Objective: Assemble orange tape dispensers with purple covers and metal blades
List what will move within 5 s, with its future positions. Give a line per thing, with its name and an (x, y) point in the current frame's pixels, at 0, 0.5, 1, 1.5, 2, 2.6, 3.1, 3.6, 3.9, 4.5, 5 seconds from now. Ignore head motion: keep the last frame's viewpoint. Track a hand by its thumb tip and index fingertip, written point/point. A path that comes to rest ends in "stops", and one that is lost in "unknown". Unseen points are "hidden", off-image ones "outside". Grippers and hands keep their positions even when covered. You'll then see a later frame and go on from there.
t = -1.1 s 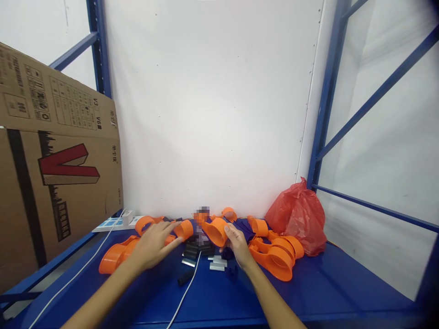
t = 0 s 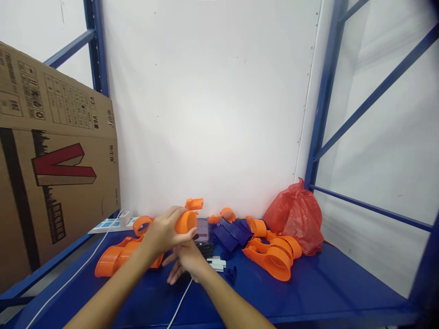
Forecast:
orange tape dispenser: (187, 218) (215, 237) (190, 224) (189, 227) (196, 238) (200, 243) (200, 247) (201, 251) (204, 254) (207, 257) (210, 260)
left hand: (190, 226)/(188, 213) (214, 235)/(213, 217) (186, 215)/(188, 216) (184, 215)/(188, 215) (195, 222)/(196, 218) (198, 223)/(197, 223) (200, 226)/(200, 224) (201, 225)/(203, 226) (203, 227)/(205, 226) (206, 229)/(207, 229) (209, 231)/(209, 229)
right hand: (171, 238)/(169, 243) (220, 211)/(218, 217) (200, 227)/(198, 224) (194, 241)/(193, 235) (218, 245)/(217, 244) (216, 269)/(216, 267) (217, 224)/(217, 228) (220, 219)/(216, 218) (221, 224)/(216, 223) stops

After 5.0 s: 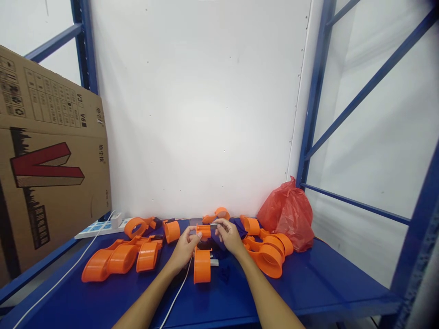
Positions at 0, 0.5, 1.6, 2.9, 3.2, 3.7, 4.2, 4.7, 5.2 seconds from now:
metal blade: (215, 225) (213, 222) (210, 220) (202, 223) (201, 221) (202, 221) (203, 223) (202, 224) (198, 225)
small black plastic piece: hidden hidden hidden hidden hidden hidden (216, 225) (206, 227) (204, 228)
right hand: (217, 223)/(213, 223) (215, 223)/(211, 222) (219, 220)/(215, 221) (211, 228)/(206, 224) (215, 232)/(210, 229) (211, 246)/(209, 241) (213, 227)/(210, 221) (210, 231)/(204, 223) (209, 231)/(205, 225)

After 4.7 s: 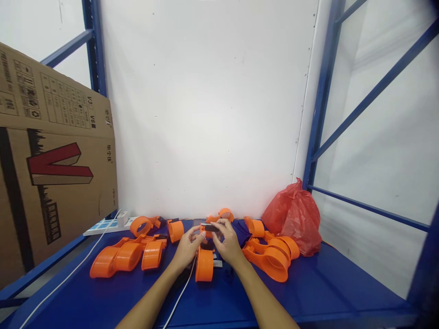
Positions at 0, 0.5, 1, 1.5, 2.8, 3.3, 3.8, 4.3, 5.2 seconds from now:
orange tape dispenser: (205, 259) (206, 260) (203, 263) (202, 266) (203, 265) (202, 264) (203, 264) (207, 274) (205, 274)
metal blade: (206, 225) (202, 226) (198, 227) (200, 228) (199, 228) (197, 227) (197, 228) hidden hidden
small black plastic piece: (211, 228) (209, 228) (199, 232) (200, 233) (199, 232) (198, 231) (199, 231) hidden hidden
left hand: (206, 231)/(206, 227) (207, 232)/(206, 228) (204, 229)/(203, 233) (207, 233)/(205, 236) (205, 234)/(203, 235) (204, 234)/(203, 235) (205, 233)/(204, 235) (211, 239)/(211, 227) (209, 241)/(213, 232)
right hand: (214, 232)/(209, 223) (213, 232)/(209, 225) (212, 235)/(205, 227) (217, 245)/(212, 235) (211, 231)/(213, 226) (209, 236)/(207, 234) (209, 237)/(203, 233) (213, 228)/(206, 226) (208, 232)/(212, 233)

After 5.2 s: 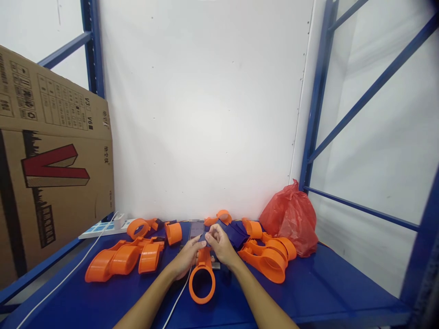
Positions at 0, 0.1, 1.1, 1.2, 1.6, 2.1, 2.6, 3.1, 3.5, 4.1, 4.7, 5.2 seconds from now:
orange tape dispenser: (202, 276) (202, 274) (214, 253) (215, 254) (214, 255) (213, 245) (213, 244) (205, 241) (201, 234) (200, 234) (212, 245) (204, 228)
small black plastic piece: hidden hidden hidden hidden hidden hidden hidden hidden hidden hidden (192, 226) (190, 213)
small purple plastic clip: (203, 238) (203, 236) (196, 233) (196, 233) (196, 233) (193, 229) (193, 229) hidden hidden hidden hidden hidden
purple plastic cover: hidden hidden (221, 223) (215, 228) (217, 235) (211, 225) (207, 227) (208, 234) (205, 236) (204, 237) (206, 227) (198, 220)
left hand: (207, 242)/(211, 234) (206, 240)/(210, 231) (198, 234)/(201, 229) (198, 234)/(202, 228) (198, 234)/(202, 225) (196, 229)/(196, 224) (196, 229)/(195, 224) (192, 230)/(191, 216) (194, 229)/(188, 219) (194, 228)/(187, 222) (200, 232)/(203, 228) (193, 223)/(196, 223)
right hand: (206, 234)/(210, 235) (207, 231)/(209, 234) (230, 221)/(225, 217) (223, 222)/(220, 220) (220, 222)/(209, 225) (216, 230)/(212, 222) (213, 233)/(211, 225) (208, 243)/(207, 225) (207, 245)/(204, 227) (207, 244)/(204, 226) (218, 224)/(212, 232) (213, 228)/(211, 237)

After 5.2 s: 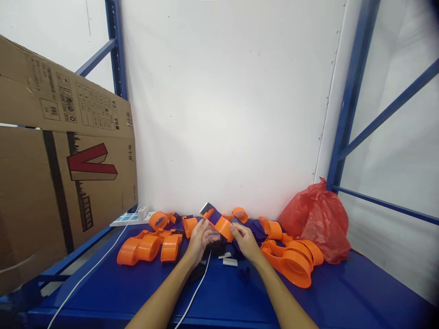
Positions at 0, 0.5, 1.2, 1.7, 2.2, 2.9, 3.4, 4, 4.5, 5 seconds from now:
orange tape dispenser: (170, 247) (170, 247) (170, 247) (170, 247) (170, 247) (152, 255) (143, 254) stops
orange tape dispenser: (220, 225) (222, 231) (194, 250) (176, 256) (178, 252) (180, 246) (170, 243) (166, 258) stops
orange tape dispenser: (149, 247) (149, 247) (152, 246) (168, 218) (201, 233) (223, 244) (225, 245) (220, 242) (214, 245) (216, 246)
orange tape dispenser: (130, 250) (130, 250) (134, 240) (154, 215) (159, 226) stops
left hand: (209, 219)/(212, 219) (178, 243)/(184, 229) (156, 258)/(160, 236) (166, 235)/(170, 210) (207, 252)/(205, 222) (189, 294)/(195, 247) (179, 291)/(194, 249) (220, 218)/(225, 220) (210, 219)/(212, 225) (211, 222)/(212, 229)
right hand: (230, 225)/(228, 234) (234, 218)/(232, 237) (206, 243)/(196, 258) (180, 253)/(177, 263) (192, 251)/(186, 256) (229, 221)/(227, 227) (233, 218)/(231, 223) (223, 211)/(224, 217) (230, 262)/(231, 256) (227, 259)/(227, 258)

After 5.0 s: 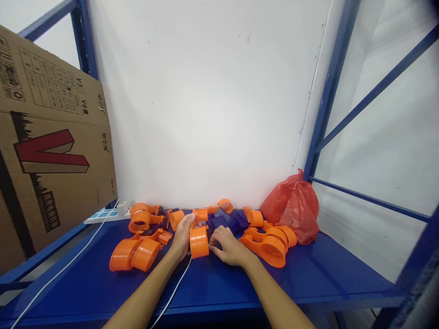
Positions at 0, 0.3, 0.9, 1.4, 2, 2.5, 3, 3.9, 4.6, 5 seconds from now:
orange tape dispenser: (199, 238) (200, 238) (201, 240) (203, 243) (208, 249) (209, 250) (207, 244) (208, 246) (200, 243) (195, 240)
metal blade: hidden hidden hidden (220, 226) (221, 216) (220, 218) (219, 213) (213, 214) (207, 213) (201, 210)
left hand: (196, 213)/(197, 221) (195, 213)/(198, 223) (198, 214)/(200, 222) (199, 217)/(201, 221) (206, 222)/(209, 222) (206, 223)/(208, 225) (202, 218)/(204, 220) (203, 220)/(207, 217) (201, 217)/(205, 216) (195, 214)/(198, 215)
right hand: (212, 248)/(212, 247) (210, 249)/(211, 248) (212, 248)/(208, 249) (217, 226)/(216, 228) (222, 218)/(221, 216) (220, 220)/(218, 217) (228, 214)/(224, 214) (222, 219)/(217, 218) (219, 222)/(214, 219) (208, 245)/(207, 240)

